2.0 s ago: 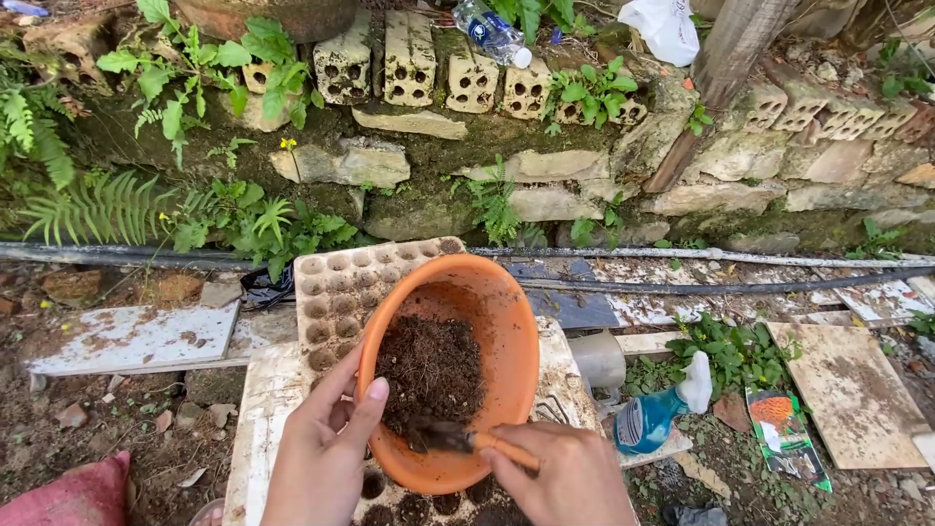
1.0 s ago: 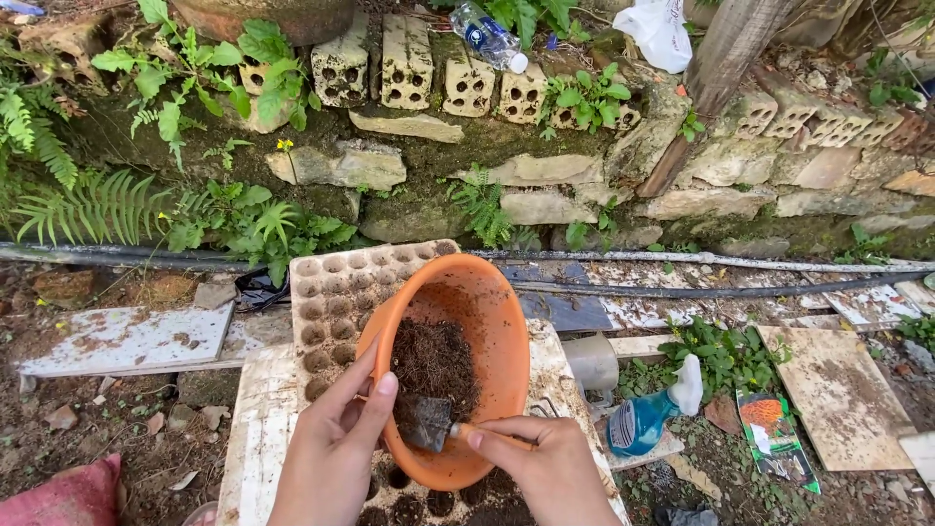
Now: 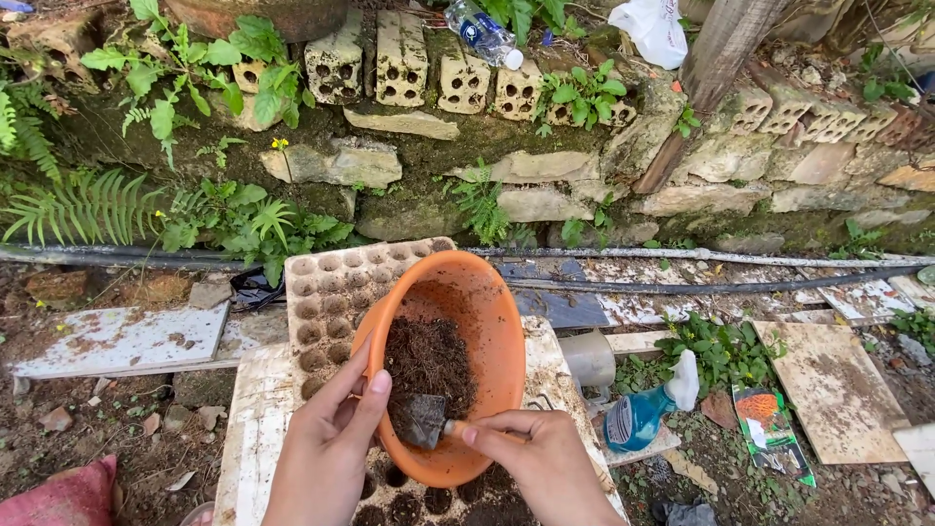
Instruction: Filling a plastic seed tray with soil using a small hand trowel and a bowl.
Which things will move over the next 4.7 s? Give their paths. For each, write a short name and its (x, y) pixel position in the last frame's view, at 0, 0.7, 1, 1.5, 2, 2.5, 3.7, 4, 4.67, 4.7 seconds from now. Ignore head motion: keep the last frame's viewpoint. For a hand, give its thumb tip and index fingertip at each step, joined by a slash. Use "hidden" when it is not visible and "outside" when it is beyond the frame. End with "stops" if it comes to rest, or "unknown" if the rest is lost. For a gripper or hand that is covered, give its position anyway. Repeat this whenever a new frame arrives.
orange plastic bowl of soil: (443, 367) (434, 359) (398, 355) stops
small hand trowel with wooden handle: (449, 427) (478, 413) (550, 453) (495, 476) (485, 466) (492, 479) (488, 482) (487, 471) (485, 481) (483, 480)
left hand: (386, 378)/(377, 337) (368, 369)/(361, 328) (309, 376)/(310, 345) (317, 363)/(319, 341) stops
right hand: (458, 428)/(456, 429) (494, 411)/(482, 410) (562, 444)/(560, 460) (498, 475)/(505, 478) (505, 483)/(496, 457) (506, 487)/(504, 474) (483, 478)/(497, 480) (491, 469)/(495, 473) (482, 477)/(495, 481) (480, 478)/(496, 483)

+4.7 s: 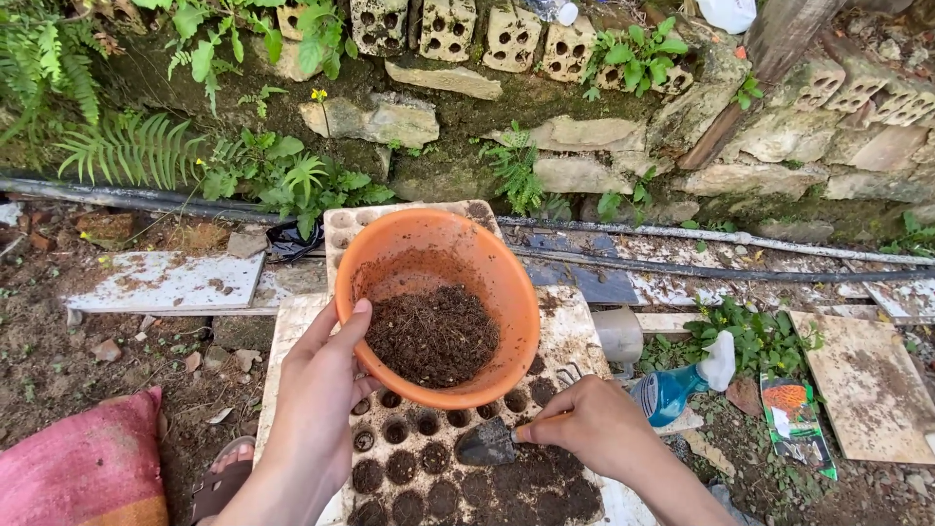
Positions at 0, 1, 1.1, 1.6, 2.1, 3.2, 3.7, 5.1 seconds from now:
orange plastic bowl of soil: (437, 308) (437, 309) (438, 310) (438, 308) (439, 308) (437, 308) (436, 307) (481, 331)
small hand trowel with wooden handle: (514, 435) (524, 472) (516, 479) (510, 484) (495, 479) (520, 428) (535, 428) (508, 385)
left hand: (365, 308)/(361, 292) (366, 305)/(365, 292) (366, 307)/(367, 291) (367, 305)/(358, 289) (368, 306)/(361, 290) (368, 306)/(361, 290) (367, 305)/(365, 286) (430, 352)/(411, 296)
right hand: (512, 433)/(527, 439) (525, 477)/(559, 490) (518, 483)/(548, 496) (512, 490)/(545, 503) (501, 504)/(511, 508) (541, 439)/(526, 426) (552, 430)/(550, 419) (542, 407)/(521, 381)

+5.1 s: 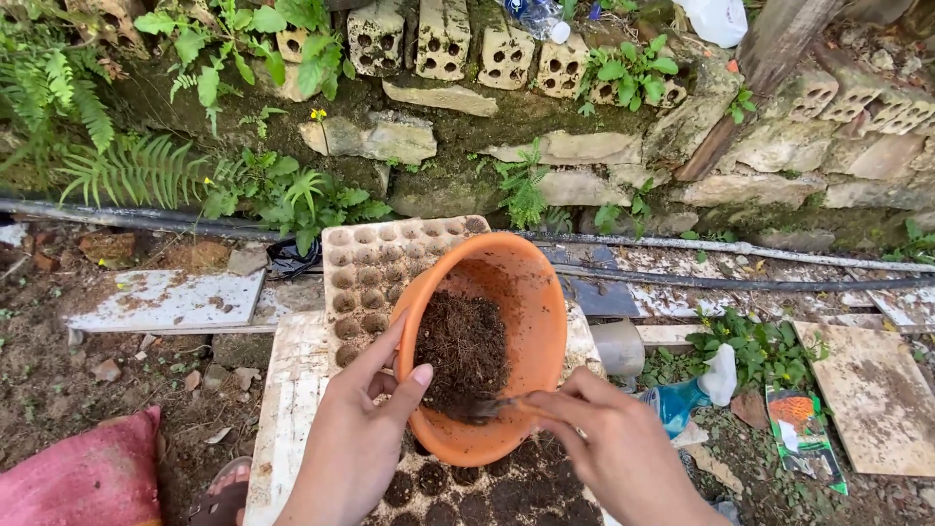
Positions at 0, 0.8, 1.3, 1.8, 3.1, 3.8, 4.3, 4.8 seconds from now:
small hand trowel with wooden handle: (507, 403) (523, 415) (523, 389) (498, 401) (512, 387) (486, 391) (498, 387) (584, 415)
right hand: (542, 425)/(520, 398) (540, 433)/(537, 406) (562, 413)/(537, 381) (520, 424)/(498, 393) (527, 402)/(512, 382) (516, 420)/(487, 390) (535, 410)/(502, 389) (588, 412)/(597, 429)

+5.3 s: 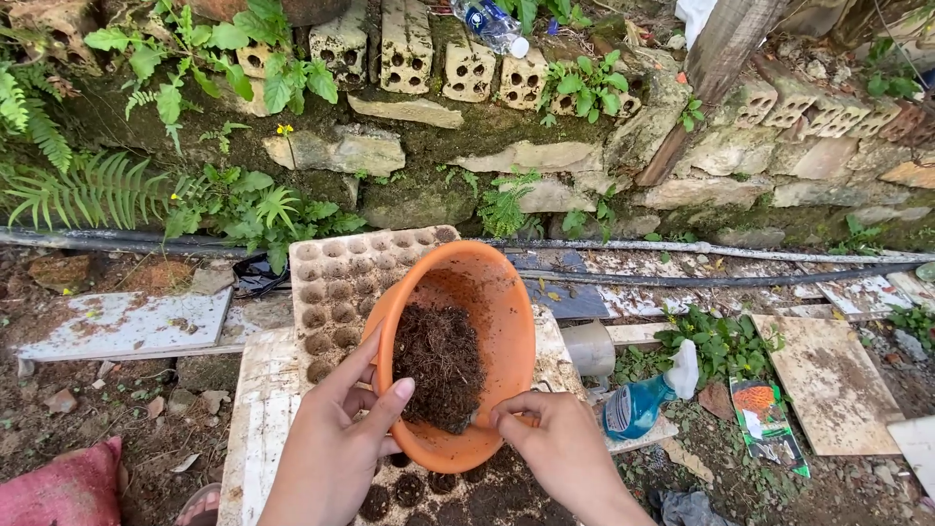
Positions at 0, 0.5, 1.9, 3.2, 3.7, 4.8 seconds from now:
orange plastic bowl of soil: (454, 357) (438, 349) (449, 359) (445, 356) (450, 356) (429, 341)
small hand trowel with wooden handle: (482, 421) (487, 395) (463, 424) (496, 387) (482, 410) (480, 406)
left hand: (409, 384)/(389, 329) (382, 372)/(366, 322) (400, 384)/(380, 329) (392, 379)/(373, 321) (401, 380)/(383, 324) (376, 367)/(345, 317)
right hand: (502, 420)/(491, 424) (517, 395)/(505, 392) (480, 411)/(473, 420) (517, 409)/(511, 388) (502, 408)/(497, 416) (507, 400)/(502, 401)

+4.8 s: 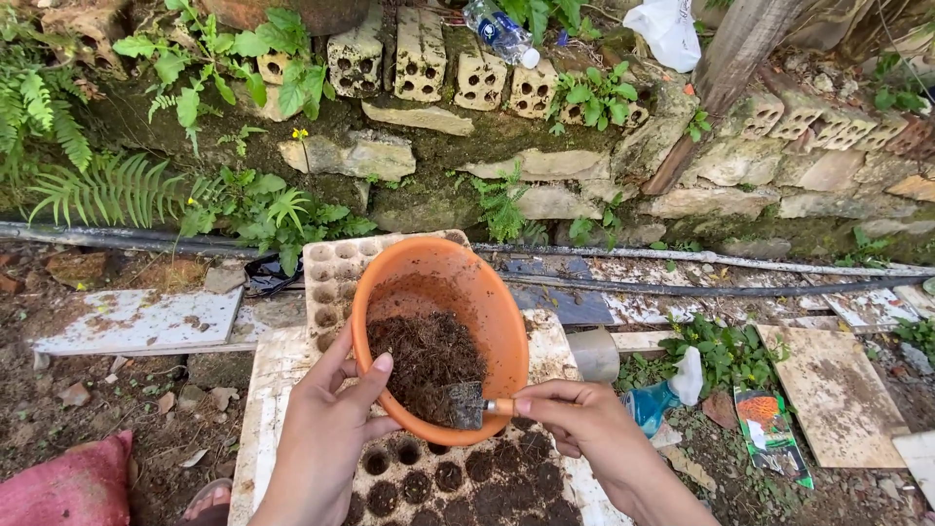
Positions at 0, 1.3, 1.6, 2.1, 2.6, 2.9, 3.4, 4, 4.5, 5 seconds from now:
orange plastic bowl of soil: (440, 340) (407, 338) stops
small hand trowel with wooden handle: (488, 406) (458, 456) (478, 477) (470, 477) (461, 470) (465, 475) (498, 456) (490, 464) (470, 476) (483, 468)
left hand: (390, 364)/(359, 316) (335, 344)/(347, 330) (336, 346)/(348, 331) (343, 346)/(352, 332) (339, 345)/(350, 331) (340, 347)/(347, 331) (343, 344)/(344, 332) (340, 346)/(349, 332) stops
right hand: (515, 401)/(509, 402) (481, 467)/(474, 445) (489, 468)/(490, 480) (482, 466)/(479, 481) (471, 461)/(469, 470) (477, 464)/(476, 477) (506, 447)/(507, 459) (504, 455)/(496, 465) (477, 476)/(479, 480) (501, 457)/(490, 471)

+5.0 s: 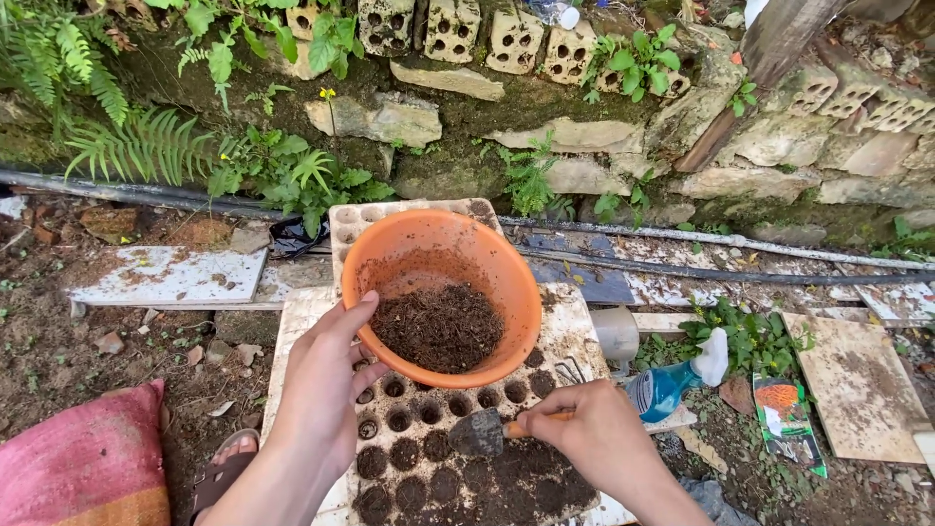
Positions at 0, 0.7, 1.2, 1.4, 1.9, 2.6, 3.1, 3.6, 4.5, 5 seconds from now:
orange plastic bowl of soil: (441, 298) (442, 299) (443, 297) (442, 298) (444, 299) (444, 299) (448, 302) (455, 300) stops
small hand trowel with wooden handle: (505, 430) (503, 436) (496, 435) (495, 439) (495, 436) (500, 435) (490, 445) (493, 440) (489, 434) (488, 426)
left hand: (373, 302)/(383, 290) (374, 303)/(382, 289) (376, 301)/(382, 288) (376, 301)/(382, 286) (380, 298)/(381, 293) (381, 299)/(377, 294) (381, 305)/(377, 289) (392, 315)/(371, 280) (397, 334)/(377, 279) (396, 332)/(375, 277)
right hand: (525, 420)/(513, 433) (517, 427)/(511, 439) (509, 424)/(503, 440) (504, 429)/(503, 445) (496, 436)/(507, 443) (516, 424)/(507, 437) (503, 433)/(497, 445) (503, 432)/(503, 445) (493, 434)/(495, 432) (493, 428)/(491, 416)

